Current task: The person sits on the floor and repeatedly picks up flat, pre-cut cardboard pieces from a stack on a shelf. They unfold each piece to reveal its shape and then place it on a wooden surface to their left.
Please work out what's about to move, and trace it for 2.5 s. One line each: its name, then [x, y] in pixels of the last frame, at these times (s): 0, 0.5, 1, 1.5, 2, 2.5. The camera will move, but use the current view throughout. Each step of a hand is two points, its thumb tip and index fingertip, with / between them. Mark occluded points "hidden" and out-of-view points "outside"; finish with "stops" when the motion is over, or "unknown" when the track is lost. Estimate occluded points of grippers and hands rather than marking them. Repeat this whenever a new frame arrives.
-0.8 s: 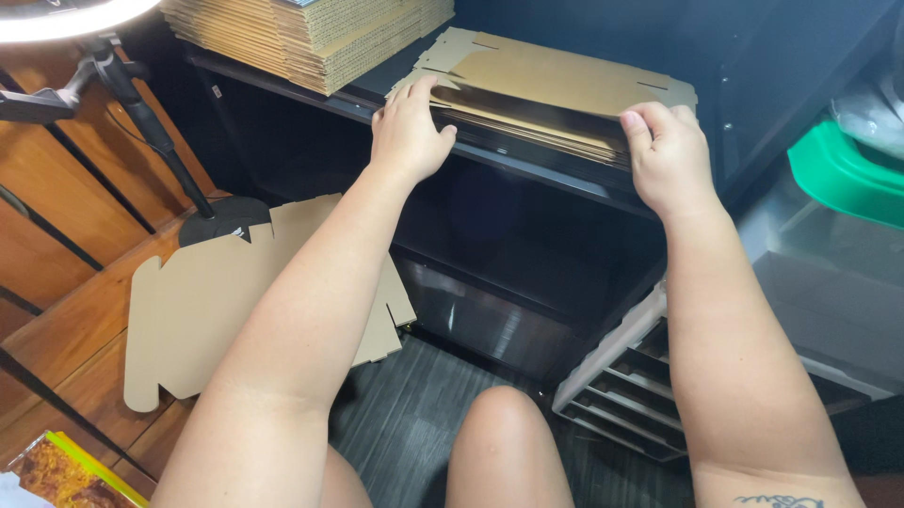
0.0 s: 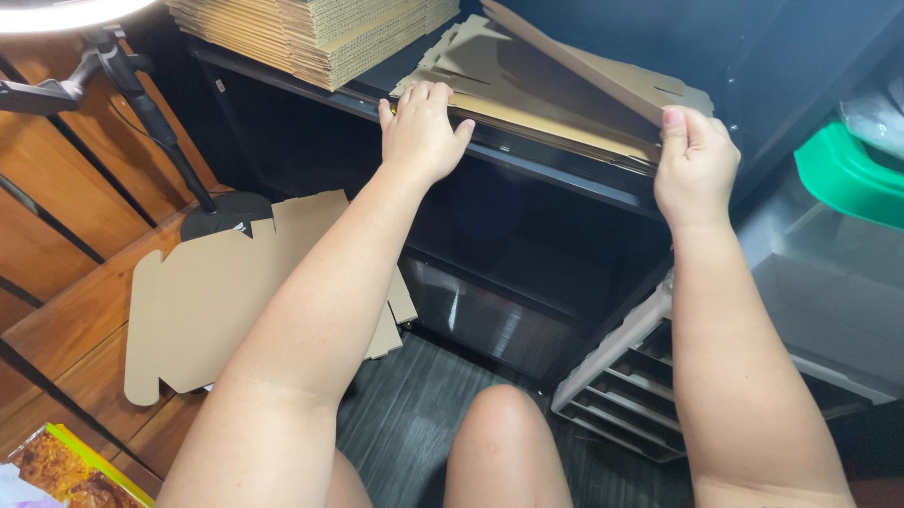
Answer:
flat pre-cut cardboard sheet: [593, 68] [558, 77] [566, 78] [535, 101] [496, 143] [389, 229]
left hand: [475, 125]/[454, 100] [457, 92]/[457, 97] [485, 85]/[488, 73] [445, 119]/[455, 85] [310, 130]/[387, 110] [233, 273]/[260, 244]
right hand: [676, 113]/[662, 118] [644, 133]/[627, 131] [642, 132]/[628, 125] [585, 185]/[611, 151] [618, 180]/[598, 174] [495, 227]/[497, 215]

